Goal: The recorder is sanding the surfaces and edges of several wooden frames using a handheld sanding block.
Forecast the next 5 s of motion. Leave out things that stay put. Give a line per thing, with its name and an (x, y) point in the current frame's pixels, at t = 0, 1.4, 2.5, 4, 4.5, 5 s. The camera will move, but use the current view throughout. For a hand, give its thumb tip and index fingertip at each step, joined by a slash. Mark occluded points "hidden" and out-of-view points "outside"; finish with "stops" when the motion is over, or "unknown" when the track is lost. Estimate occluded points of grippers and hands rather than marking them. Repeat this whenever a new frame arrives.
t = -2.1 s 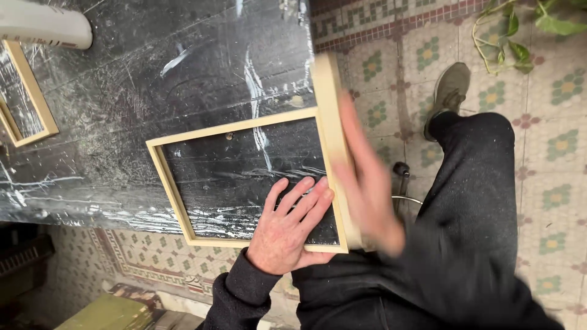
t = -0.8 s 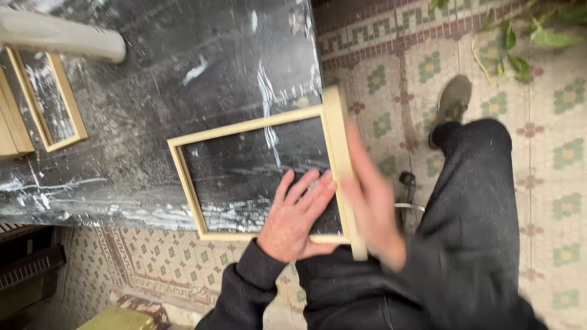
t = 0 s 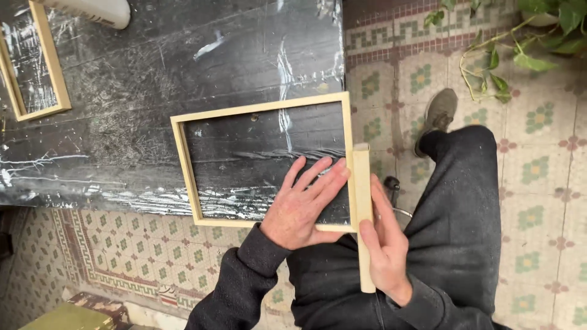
light wooden rectangular frame: (268, 163) (281, 159) (277, 164) (268, 164) (274, 160) (279, 160)
long wooden sanding block: (364, 218) (365, 222) (379, 129) (353, 160) (365, 209) (362, 213)
left hand: (343, 234)/(346, 168) (361, 242)/(352, 169) (365, 242)/(357, 169) (351, 240)/(347, 168) (356, 241)/(348, 168) (357, 240)/(351, 169)
right hand: (364, 204)/(377, 165) (362, 209)/(379, 163) (373, 129)/(401, 84) (350, 179)/(365, 138) (361, 196)/(381, 155) (354, 210)/(376, 171)

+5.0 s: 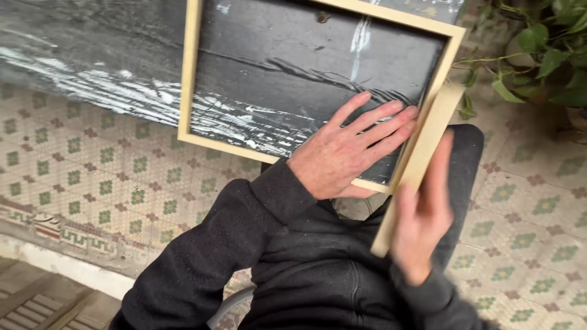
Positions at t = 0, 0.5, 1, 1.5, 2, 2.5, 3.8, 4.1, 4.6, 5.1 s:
light wooden rectangular frame: (312, 84) (307, 79) (312, 83) (312, 88) (304, 82) (307, 80) (311, 79) (331, 73) stops
long wooden sanding block: (418, 169) (421, 152) (455, 99) (456, 98) (447, 79) hidden (434, 187) (464, 188) (477, 182) (476, 191)
left hand: (373, 198)/(409, 118) (369, 198)/(407, 117) (376, 195)/(414, 112) (376, 199)/(415, 119) (372, 196)/(414, 115) (372, 195)/(409, 116) (394, 180)/(395, 159) (477, 18)/outside (358, 185)/(378, 171) (389, 181)/(405, 163)
right hand: (413, 164)/(453, 126) (413, 147)/(448, 106) (444, 110)/(484, 67) (459, 91)/(482, 57) (450, 72)/(490, 32) unknown

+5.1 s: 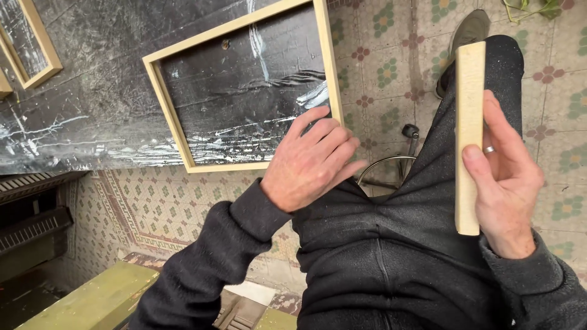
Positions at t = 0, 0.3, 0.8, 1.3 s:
light wooden rectangular frame: (248, 93) (248, 93) (259, 91) (247, 122)
long wooden sanding block: (470, 139) (483, 145) (427, 153) (451, 150)
left hand: (355, 161)/(358, 139) (298, 157)/(287, 155) (294, 159)/(300, 152) (289, 221)/(291, 215)
right hand: (465, 149)/(490, 102) (479, 152)/(507, 107) (423, 159)/(441, 113) (448, 154)/(474, 106)

